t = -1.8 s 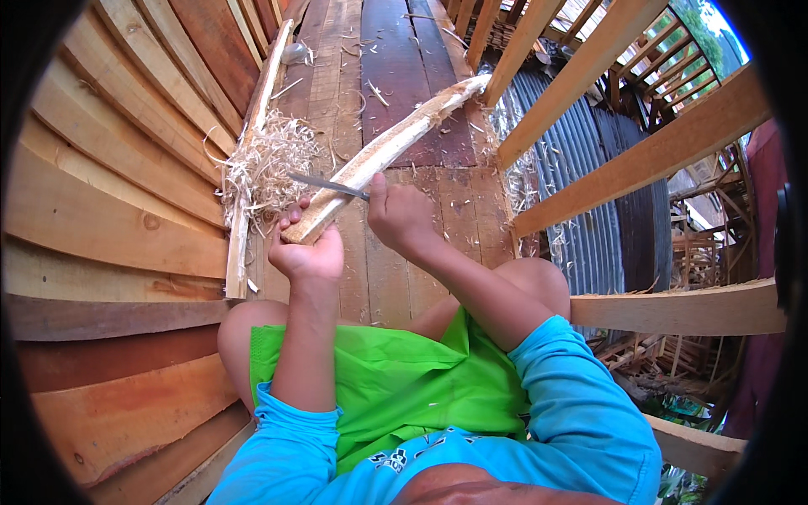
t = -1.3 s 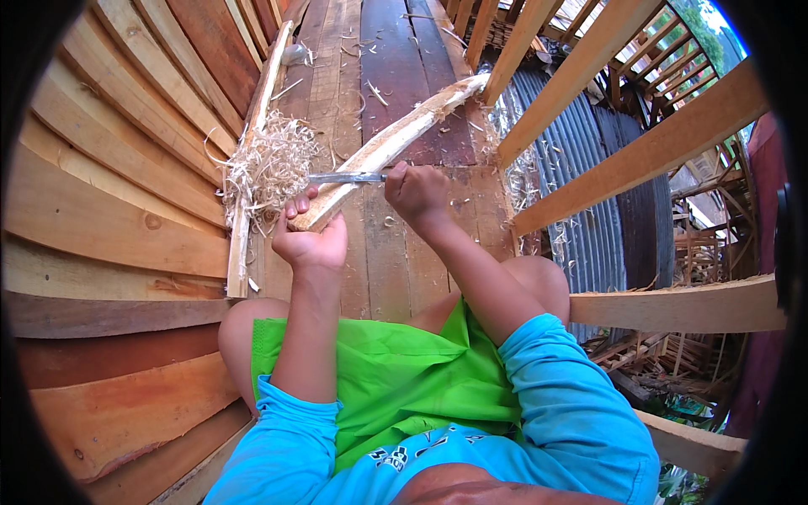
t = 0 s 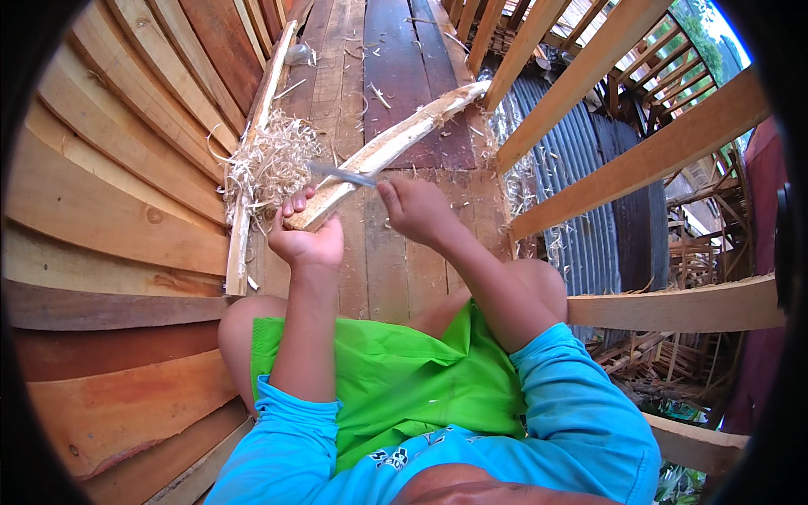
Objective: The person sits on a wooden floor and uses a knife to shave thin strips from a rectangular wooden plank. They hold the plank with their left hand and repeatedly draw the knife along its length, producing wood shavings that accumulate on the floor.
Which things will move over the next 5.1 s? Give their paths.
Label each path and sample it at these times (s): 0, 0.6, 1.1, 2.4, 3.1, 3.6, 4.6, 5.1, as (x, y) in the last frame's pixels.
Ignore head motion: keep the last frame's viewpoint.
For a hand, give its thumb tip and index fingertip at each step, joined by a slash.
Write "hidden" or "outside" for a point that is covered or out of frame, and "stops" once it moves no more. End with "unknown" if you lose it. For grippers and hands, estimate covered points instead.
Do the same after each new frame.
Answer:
pale partly shaved wooden plank: (384, 148) (386, 149) (390, 149) (388, 149) (404, 137) (403, 137) (390, 150) (384, 153)
steel-bladed knife: (360, 179) (344, 193) (363, 184) (361, 181) (370, 170) (343, 189) (400, 159) (359, 184)
right hand: (380, 187)/(394, 205) (395, 167)/(400, 193) (400, 170)/(406, 196) (392, 168)/(398, 194) (393, 169)/(398, 187) (392, 167)/(398, 198) (421, 152)/(421, 177) (396, 164)/(401, 197)

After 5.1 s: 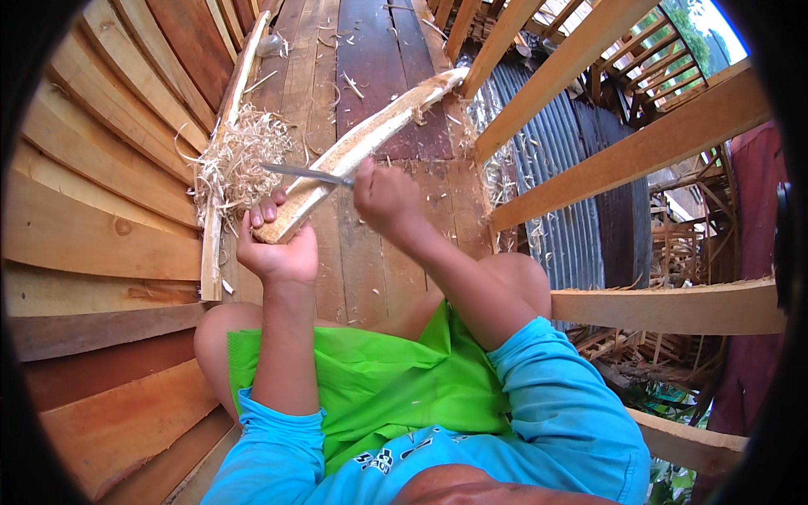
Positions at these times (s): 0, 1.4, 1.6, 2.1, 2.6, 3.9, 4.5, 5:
steel-bladed knife: (331, 178) (389, 138) (349, 168) (357, 163) (398, 141) (419, 116) (415, 111) (401, 113)
right hand: (369, 156)/(376, 190) (408, 136)/(404, 166) (398, 140)/(399, 170) (395, 141)/(397, 168) (418, 134)/(414, 160) (423, 130)/(423, 142) (429, 125)/(429, 137) (414, 117)/(412, 130)

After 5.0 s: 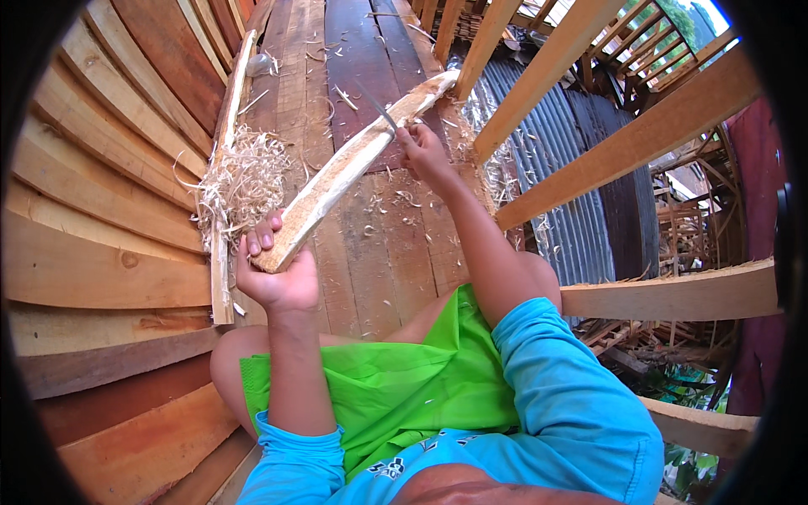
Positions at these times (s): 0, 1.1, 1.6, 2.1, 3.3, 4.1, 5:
steel-bladed knife: (393, 125) (413, 114) (411, 118) (470, 106) hidden (391, 157) (448, 120)
right hand: (405, 129)/(405, 141) (407, 118)/(416, 146) (417, 118)/(424, 148) (479, 118)/(507, 151) (442, 211)/(447, 203) (401, 182)/(402, 161) (448, 145)/(455, 123)

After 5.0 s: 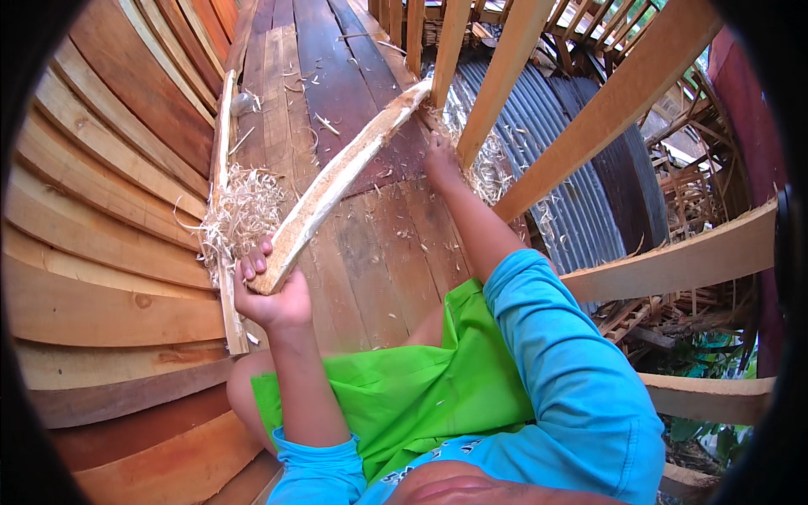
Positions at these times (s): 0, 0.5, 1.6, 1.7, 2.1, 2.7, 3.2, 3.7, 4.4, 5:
pale partly shaved wooden plank: (337, 175) (337, 176) (338, 176) (343, 176) (336, 179) (335, 181) (348, 176) (336, 182) (334, 183) (364, 175)
steel-bladed knife: (429, 130) (382, 177) hidden hidden hidden hidden hidden (407, 224) (329, 195) (409, 139)
left hand: (242, 266)/(248, 281) (240, 264)/(249, 279) (245, 252)/(252, 264) (248, 250)/(255, 262) (245, 254)/(250, 265) (243, 253)/(250, 268) (247, 249)/(256, 264) (246, 252)/(255, 267) (239, 253)/(256, 274) (259, 256)/(277, 279)
right hand: (434, 155)/(437, 132) (395, 208)/(381, 173) (447, 224)/(455, 204) (448, 221)/(459, 196) (428, 217)/(444, 191) (385, 228)/(404, 210) (392, 267)/(395, 269) (400, 212)/(401, 220) (350, 203)/(361, 219) (423, 146)/(426, 162)

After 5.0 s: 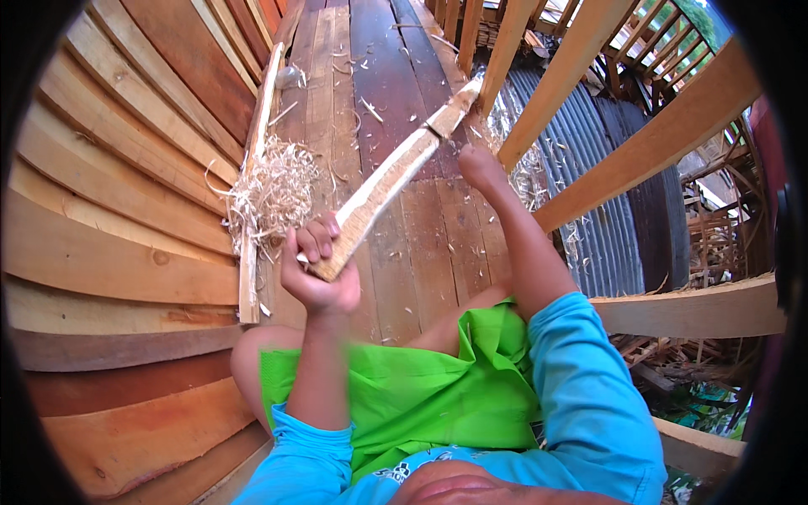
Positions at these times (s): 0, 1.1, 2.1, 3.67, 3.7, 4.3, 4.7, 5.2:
pale partly shaved wooden plank: (396, 169) (367, 179) (377, 166) (374, 156) (375, 156) (369, 162) (372, 157) (373, 156)
steel-bladed knife: (444, 139) (402, 31) (456, 120) (335, 203) (333, 203) (337, 201) (355, 181) (352, 179)
left hand: (281, 235)/(297, 260) (284, 227)/(298, 245) (287, 214)/(298, 229) (263, 225)/(280, 245) stops
right hand: (457, 148)/(458, 164) (408, 31)/(398, 62) (461, 116)/(449, 140) (368, 189)/(385, 215) (371, 185)/(387, 211) (374, 183)/(389, 211) (381, 180)/(393, 206) (378, 177)/(391, 203)

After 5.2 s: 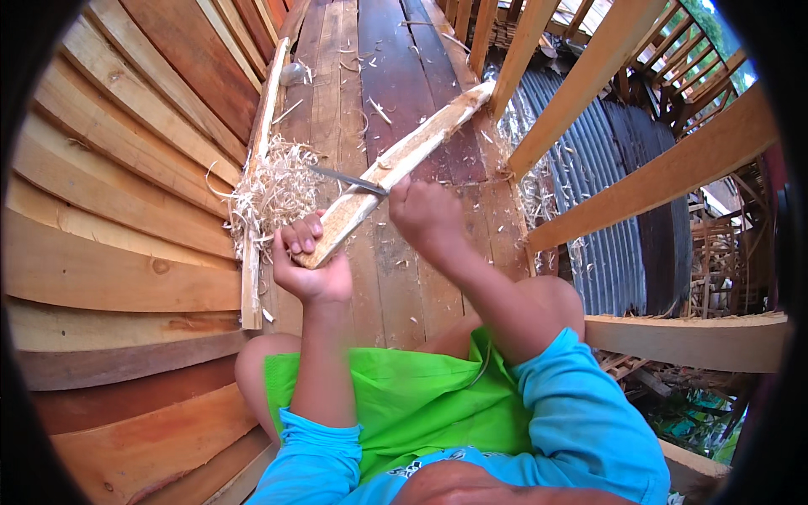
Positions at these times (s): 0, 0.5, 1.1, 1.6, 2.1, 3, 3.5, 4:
pale partly shaved wooden plank: (391, 165) (391, 166) (388, 170) (385, 172) (386, 172) (385, 179) (373, 180) (378, 180)
steel-bladed knife: (367, 186) (365, 186) (340, 220) (355, 207) (365, 195) (424, 150) (335, 229) (343, 216)
right hand: (396, 186)/(407, 213) (396, 184)/(408, 216) (392, 193)/(402, 221) (396, 188)/(409, 217) (395, 190)/(405, 219) (433, 162)/(436, 188) (378, 205)/(393, 232) (391, 191)/(403, 220)

